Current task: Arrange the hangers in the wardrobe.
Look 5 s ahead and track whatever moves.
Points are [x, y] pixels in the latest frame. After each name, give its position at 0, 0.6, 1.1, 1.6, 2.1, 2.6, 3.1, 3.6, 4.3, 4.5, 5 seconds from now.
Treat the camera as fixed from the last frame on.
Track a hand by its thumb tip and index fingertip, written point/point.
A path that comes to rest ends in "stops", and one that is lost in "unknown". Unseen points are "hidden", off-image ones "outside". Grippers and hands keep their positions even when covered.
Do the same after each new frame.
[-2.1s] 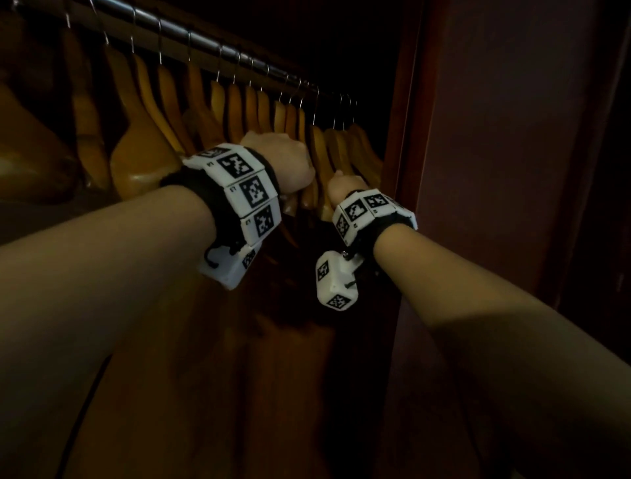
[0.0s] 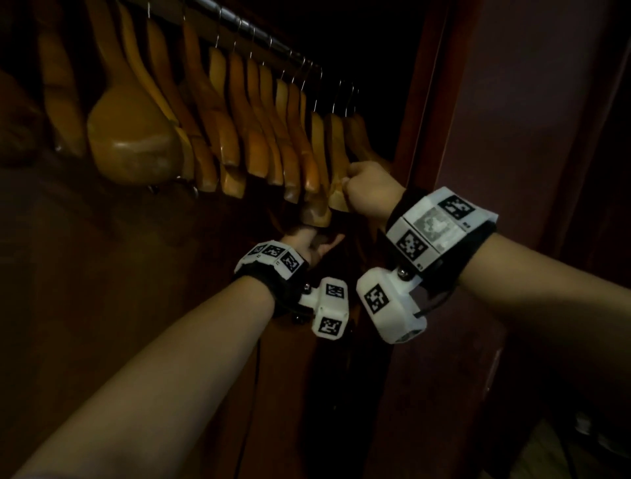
wide light wooden hanger: hidden [325, 179] [320, 181] [316, 182] [311, 184] [311, 182] [313, 153] [365, 149] stops
light wooden hanger: [338, 163] [335, 155] [334, 162] [334, 162] [334, 162] [335, 163] [351, 156] stops
right hand: [344, 183]/[340, 184] [358, 157]/[341, 168] [353, 169]/[361, 168] unknown

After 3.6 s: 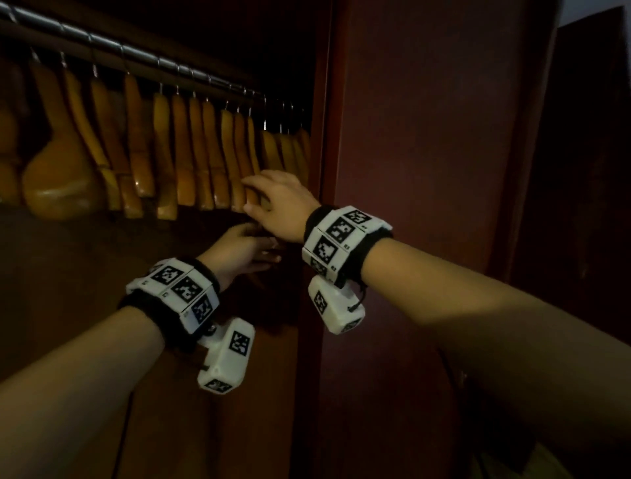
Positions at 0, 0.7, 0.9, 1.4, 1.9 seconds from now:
left hand: [276, 238]/[282, 231] [10, 197]/[13, 135] outside outside/[13, 144] outside
right hand: [246, 203]/[245, 174] [127, 202]/[125, 141] [118, 207]/[123, 145] [114, 233]/[102, 168] [120, 242]/[117, 171]

